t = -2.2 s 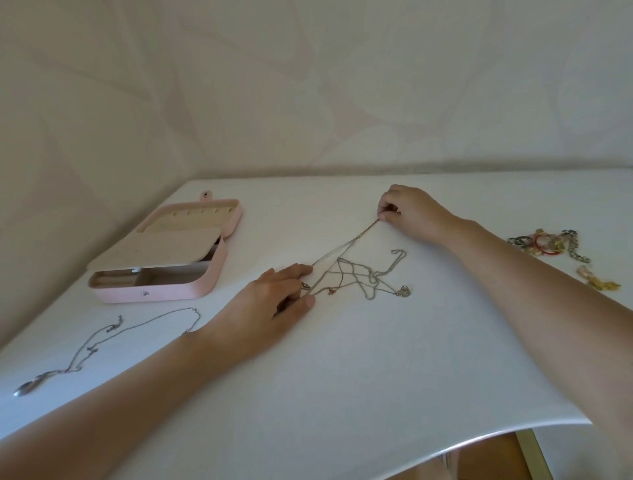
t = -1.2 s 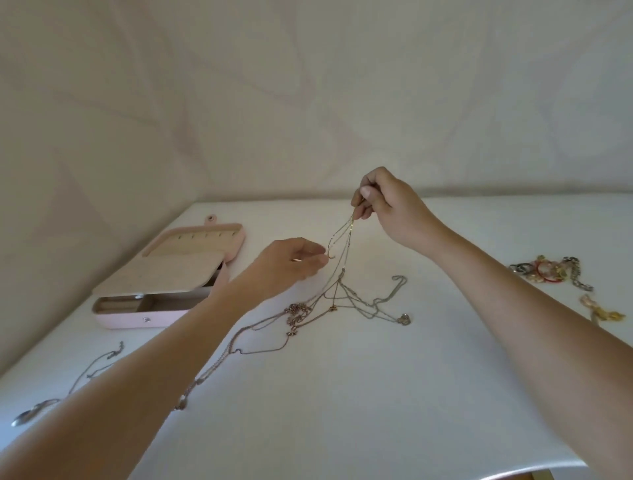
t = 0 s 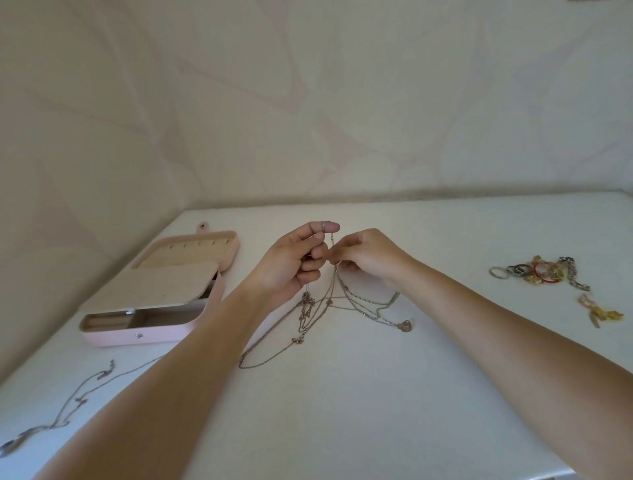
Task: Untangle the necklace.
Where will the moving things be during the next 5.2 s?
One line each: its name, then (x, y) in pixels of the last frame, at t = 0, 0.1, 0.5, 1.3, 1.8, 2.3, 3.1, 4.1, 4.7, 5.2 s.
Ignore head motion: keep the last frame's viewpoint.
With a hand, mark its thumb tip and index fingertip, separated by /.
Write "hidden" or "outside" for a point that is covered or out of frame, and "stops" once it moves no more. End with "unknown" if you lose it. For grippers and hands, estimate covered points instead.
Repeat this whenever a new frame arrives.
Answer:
gold necklace with pearl beads: (334, 265) (337, 262) (359, 258) (361, 263) (345, 260) (426, 239) (462, 221) (546, 253) (530, 367) (497, 316)
thin rose-gold necklace with small charms: (326, 299) (323, 297) (339, 277) (323, 276) (305, 277) (347, 297) (394, 282) hidden (381, 267) (397, 262)
silver necklace with round pendant: (370, 305) (369, 304) (378, 293) (375, 299) (351, 302) (374, 298) (391, 288) hidden (362, 266) (361, 255)
silver necklace with rectangular pendant: (263, 350) (263, 350) (286, 336) (238, 353) stops
bronze chain bracelet with charms: (305, 312) (306, 314) (318, 309) (279, 300) (269, 307) (274, 349) (273, 296) stops
left hand: (321, 238)/(338, 231) (326, 241)/(346, 230) (335, 260)/(348, 244) (282, 209)/(305, 189) (281, 218)/(302, 226) (263, 333)/(246, 363) (366, 307)/(341, 272) (488, 245)/(508, 227) (437, 309)/(452, 329) (382, 272)/(374, 243)
right hand: (325, 254)/(327, 257) (334, 244)/(327, 250) (359, 219)/(356, 221) (353, 222)/(351, 209) (364, 196)/(368, 172) (474, 180)/(471, 164) (483, 138)/(470, 120) (494, 164)/(458, 152) (517, 280)/(511, 302) (407, 272)/(416, 266)

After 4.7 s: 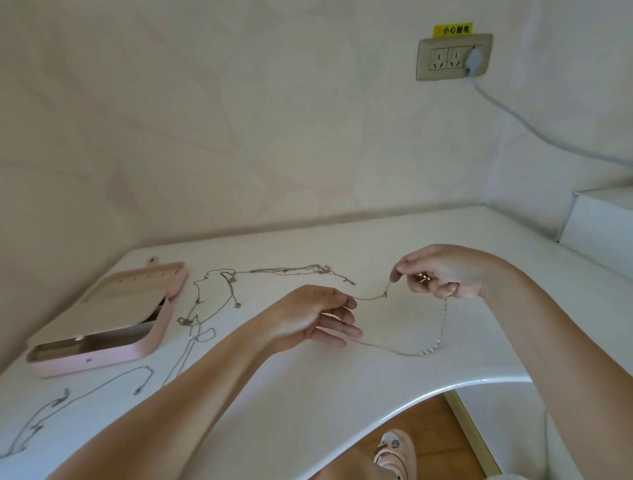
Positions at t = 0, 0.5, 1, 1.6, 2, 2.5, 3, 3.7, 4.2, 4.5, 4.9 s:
gold necklace with pearl beads: (408, 327) (385, 298) stops
thin rose-gold necklace with small charms: (302, 270) (323, 271) (314, 264) (309, 269) (308, 242) (337, 259) (331, 260) (340, 229) (343, 260) (353, 267) (357, 275)
silver necklace with round pendant: (287, 271) (295, 269) (285, 272) (300, 266) (254, 322) (262, 306) (258, 306) (232, 230) (261, 285) (280, 318) (288, 357)
left hand: (345, 297)/(354, 309) (312, 280)/(305, 259) (296, 286)/(277, 266) (287, 240)/(290, 254) (264, 232)/(264, 243) (290, 269)/(293, 271) (267, 249)/(269, 261) (174, 221)/(187, 221) (226, 322)/(235, 334) (269, 399)/(260, 349) (287, 341)/(304, 333)
right hand: (398, 270)/(395, 285) (332, 277)/(340, 273) (323, 254)/(326, 258) (322, 244)/(317, 247) (347, 212)/(341, 220) (357, 212)/(353, 224) (368, 223)/(363, 233) (388, 223)/(384, 236) (388, 220)/(384, 229) (389, 223)/(387, 230) (369, 241)/(365, 238)

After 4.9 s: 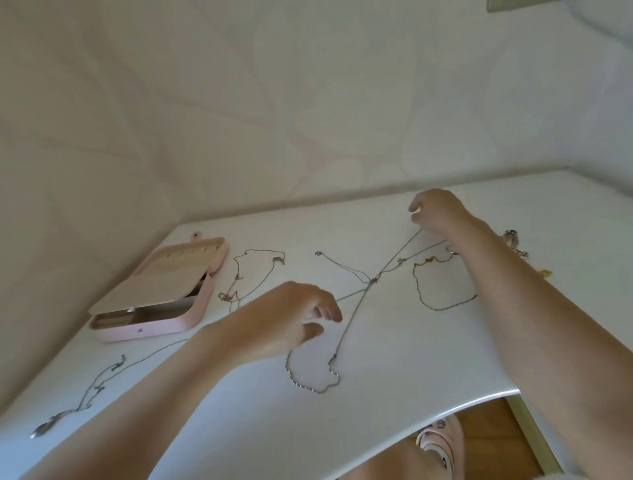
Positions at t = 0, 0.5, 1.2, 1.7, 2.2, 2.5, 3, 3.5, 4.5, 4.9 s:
thin rose-gold necklace with small charms: (404, 253) (379, 274) (362, 263) (355, 257) (369, 257) (378, 258) (394, 258) (383, 254) stops
silver necklace with round pendant: (326, 341) (327, 339) (329, 330) (329, 321) (323, 316) (322, 312) (318, 309) (319, 307) (311, 294) (312, 293)
left hand: (325, 325)/(343, 317) (358, 292)/(359, 262) (359, 300)/(333, 259) (361, 295)/(328, 258) (343, 259)/(341, 256) (336, 254)/(336, 253) (334, 243)/(332, 247) (335, 246)/(336, 249) (325, 241)/(326, 243) (326, 238)/(317, 240)
right hand: (418, 216)/(414, 212) (378, 272)/(376, 272) (354, 262)/(354, 267) (346, 256)/(345, 258) (331, 253)/(335, 259) (333, 251)/(333, 251) (330, 244)/(330, 246) (338, 244)/(338, 243) (324, 239)/(317, 231) (327, 235)/(329, 236)

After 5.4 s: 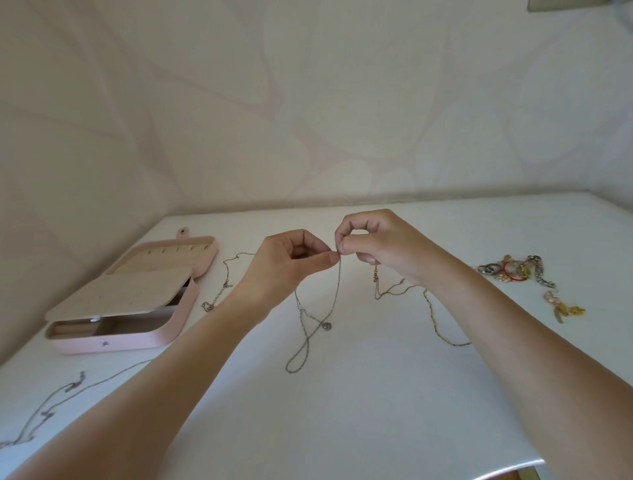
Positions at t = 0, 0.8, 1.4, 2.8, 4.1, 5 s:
thin rose-gold necklace with small charms: (386, 283) (384, 286) (382, 285) (387, 284) (370, 262) (341, 264)
silver necklace with round pendant: (314, 319) (312, 318) (312, 315) (322, 317) (313, 305) (344, 303)
left hand: (338, 256)/(329, 260) (328, 239)/(328, 252) (329, 245)/(332, 247) (343, 259)/(345, 259) (291, 217)/(294, 231) (200, 187)/(271, 227)
right hand: (342, 247)/(343, 251) (331, 249)/(334, 253) (335, 234)/(339, 253) (329, 249)/(339, 240) (346, 229)/(337, 232) (357, 259)/(359, 264)

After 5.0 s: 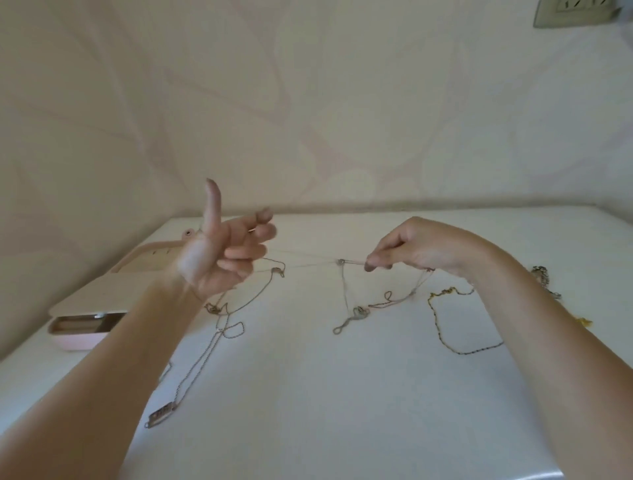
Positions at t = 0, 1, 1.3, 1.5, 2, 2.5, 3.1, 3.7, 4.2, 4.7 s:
thin rose-gold necklace with small charms: (346, 267) (320, 276) (299, 277) (290, 266) (269, 260) (279, 252) (287, 250) (328, 274) (349, 291) (359, 281)
silver necklace with round pendant: (348, 307) (341, 304) (331, 310) (327, 304) (300, 311) (302, 301) (328, 300) (317, 291) (317, 298) (281, 246)
left hand: (211, 186)/(278, 228) (218, 233)/(273, 217) (185, 214)/(233, 205) (142, 205)/(207, 197) (118, 201)/(205, 197) (109, 202)/(220, 199) (132, 244)/(241, 201) (328, 417)/(341, 340) (347, 412)/(357, 292) (280, 270)/(254, 266)
right hand: (362, 263)/(364, 269) (343, 270)/(333, 267) (324, 281)/(318, 284) (309, 290)/(307, 284) (296, 263)/(305, 284) (298, 260)/(288, 254) (311, 257)/(305, 256) (317, 247)/(308, 247) (312, 249)/(301, 250) (317, 245)/(313, 240)

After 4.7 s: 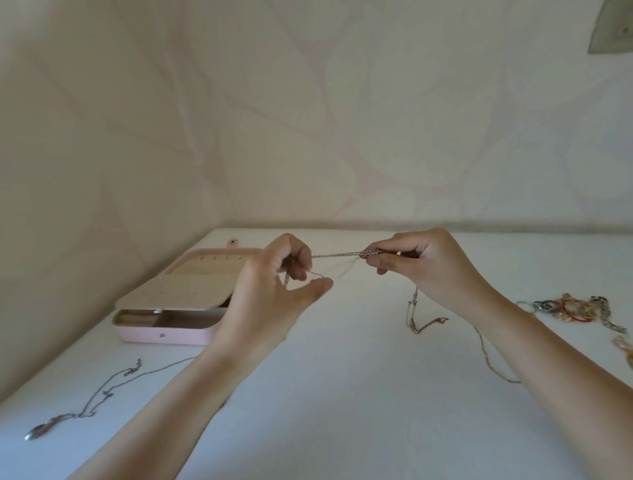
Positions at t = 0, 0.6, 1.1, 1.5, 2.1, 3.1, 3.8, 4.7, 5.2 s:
thin rose-gold necklace with small charms: (408, 295) (413, 298) (415, 301) (410, 302) (387, 313) (390, 312) (388, 319) (423, 314) hidden
silver necklace with round pendant: (331, 256) (315, 250) (328, 266) (348, 349) (343, 349) (346, 345) (339, 343) (320, 347) (339, 338)
left hand: (329, 279)/(307, 273) (266, 229)/(251, 261) (280, 255)/(280, 275) (319, 378)/(326, 390) (345, 296)/(337, 296) (344, 276)/(336, 285) (297, 257)/(307, 268) (264, 239)/(271, 249) (323, 163)/(330, 173)
right hand: (365, 257)/(361, 253) (378, 261)/(373, 259) (391, 264)/(386, 262) (366, 274)/(359, 268) (344, 289)/(349, 276) (346, 281)/(342, 277) (355, 269)/(361, 275) (395, 299)/(407, 308) (345, 304)/(332, 282)

